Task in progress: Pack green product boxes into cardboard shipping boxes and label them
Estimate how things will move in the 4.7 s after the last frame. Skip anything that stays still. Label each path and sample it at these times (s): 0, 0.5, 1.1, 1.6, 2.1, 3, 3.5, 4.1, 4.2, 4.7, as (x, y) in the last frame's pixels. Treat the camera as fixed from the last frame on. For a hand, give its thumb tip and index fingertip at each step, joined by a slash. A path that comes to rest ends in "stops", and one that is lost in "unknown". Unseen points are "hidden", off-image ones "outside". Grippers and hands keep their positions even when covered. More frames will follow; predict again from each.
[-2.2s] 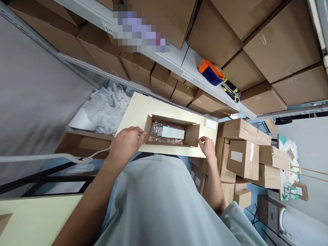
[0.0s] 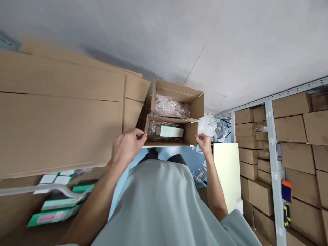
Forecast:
small piece of bubble wrap: hidden hidden (169, 101) (166, 104) (163, 107) (162, 132) (175, 132) stops
left hand: (144, 134)/(144, 137) (143, 132)/(143, 134) (165, 104)/(166, 101) (161, 109)/(162, 101) (161, 113)/(162, 106) (159, 132)/(159, 124) (160, 120)/(163, 113) (174, 112)/(177, 109) (173, 112)/(176, 109) (171, 111)/(175, 107)
right hand: (196, 135)/(197, 138) (194, 132)/(196, 138) (172, 111)/(170, 105) (171, 115)/(168, 112) unknown

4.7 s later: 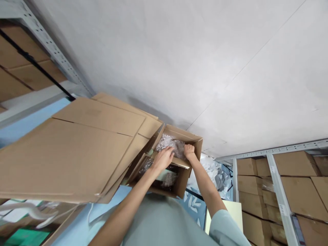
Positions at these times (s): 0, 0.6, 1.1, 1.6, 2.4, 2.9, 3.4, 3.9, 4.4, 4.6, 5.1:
long brown cardboard shipping box: (165, 178) (165, 178) (165, 178) (165, 178) (168, 190) (214, 245) outside outside outside outside outside
larger piece of bubble wrap: (178, 148) (180, 151) (171, 164) (162, 177) outside outside outside outside outside outside hidden
left hand: (172, 153)/(176, 149) (175, 150)/(177, 149) (164, 172)/(169, 157) (145, 175)/(152, 164) (144, 180)/(146, 171) (204, 220)/(204, 210) outside outside outside outside outside
right hand: (183, 150)/(184, 149) (185, 155)/(185, 146) (175, 163)/(175, 166) (167, 182)/(174, 174) (195, 210)/(193, 214) outside outside outside outside outside outside

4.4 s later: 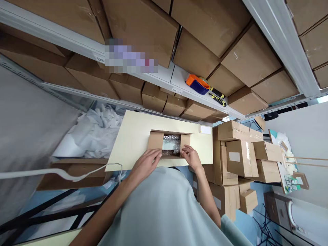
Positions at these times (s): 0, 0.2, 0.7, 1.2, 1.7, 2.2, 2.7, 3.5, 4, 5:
orange and blue tape dispenser: (198, 85) (198, 85) (198, 85) (198, 85) (198, 85) (198, 85) (193, 81) (189, 109) (184, 134) (180, 154)
left hand: (161, 154)/(164, 152) (164, 150)/(159, 143) (156, 144)/(154, 138) (152, 141)/(148, 141) (150, 143)/(149, 142) (146, 138)/(147, 131) (184, 96)/(187, 89) (182, 123)/(182, 120) (175, 147)/(177, 142) (167, 160)/(172, 162)
right hand: (182, 151)/(180, 150) (180, 155)/(182, 147) (188, 145)/(188, 140) (188, 142)/(187, 142) (187, 143)/(187, 143) (190, 138)/(188, 138) (197, 85)/(198, 80) (188, 117)/(186, 109) (179, 144)/(175, 139) (183, 164)/(184, 161)

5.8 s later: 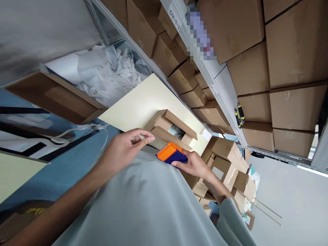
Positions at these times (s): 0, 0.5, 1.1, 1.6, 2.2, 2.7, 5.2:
long brown cardboard shipping box: (172, 131) (172, 131) (172, 131) (172, 131) (172, 131) (170, 131) (163, 130)
orange and blue tape dispenser: (172, 154) (197, 137) (191, 138) (194, 136) (185, 138) (184, 138) (199, 151)
left hand: (150, 136)/(148, 138) (155, 118)/(151, 120) (155, 117)/(150, 119) (158, 114)/(151, 116) (155, 115)/(149, 117) (161, 118)/(156, 119) (156, 119)/(154, 123)
right hand: (169, 165)/(176, 160) (194, 139)/(199, 143) (189, 140)/(193, 143) (192, 138)/(196, 143) (184, 141)/(188, 143) (183, 141)/(187, 143) (203, 157)/(201, 157)

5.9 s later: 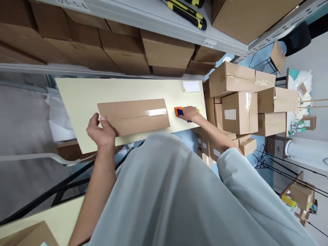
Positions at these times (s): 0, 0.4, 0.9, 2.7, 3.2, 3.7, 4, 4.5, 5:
long brown cardboard shipping box: (134, 117) (135, 116) (135, 116) (138, 117) (137, 113) (139, 98) (140, 107) (140, 103) (140, 103)
orange and blue tape dispenser: (183, 113) (185, 95) outside outside stops
left hand: (104, 118)/(98, 113) (169, 112)/(177, 102) (130, 34)/outside unknown
right hand: (178, 119)/(182, 118) (185, 100)/(188, 98) outside (162, 106)/(169, 101) (158, 101)/(162, 101) (168, 101)/(166, 105) (166, 114)/(167, 110) (187, 99)/(190, 95) (183, 93)/(181, 87)

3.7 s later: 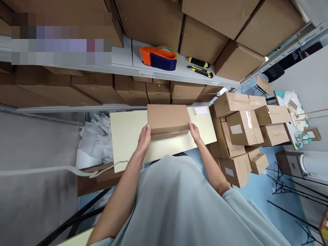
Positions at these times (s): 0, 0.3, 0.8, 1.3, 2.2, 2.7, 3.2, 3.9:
white shipping label: (201, 111) (201, 111) (201, 111) (201, 111) (199, 110) (200, 107) (206, 112) (208, 112)
right hand: (189, 121)/(185, 124) (187, 131)/(185, 129) (200, 119)/(201, 116) (194, 115)/(192, 111) (194, 115)/(192, 113) (204, 107)/(203, 109) (209, 114)/(207, 116) (211, 116)/(209, 118)

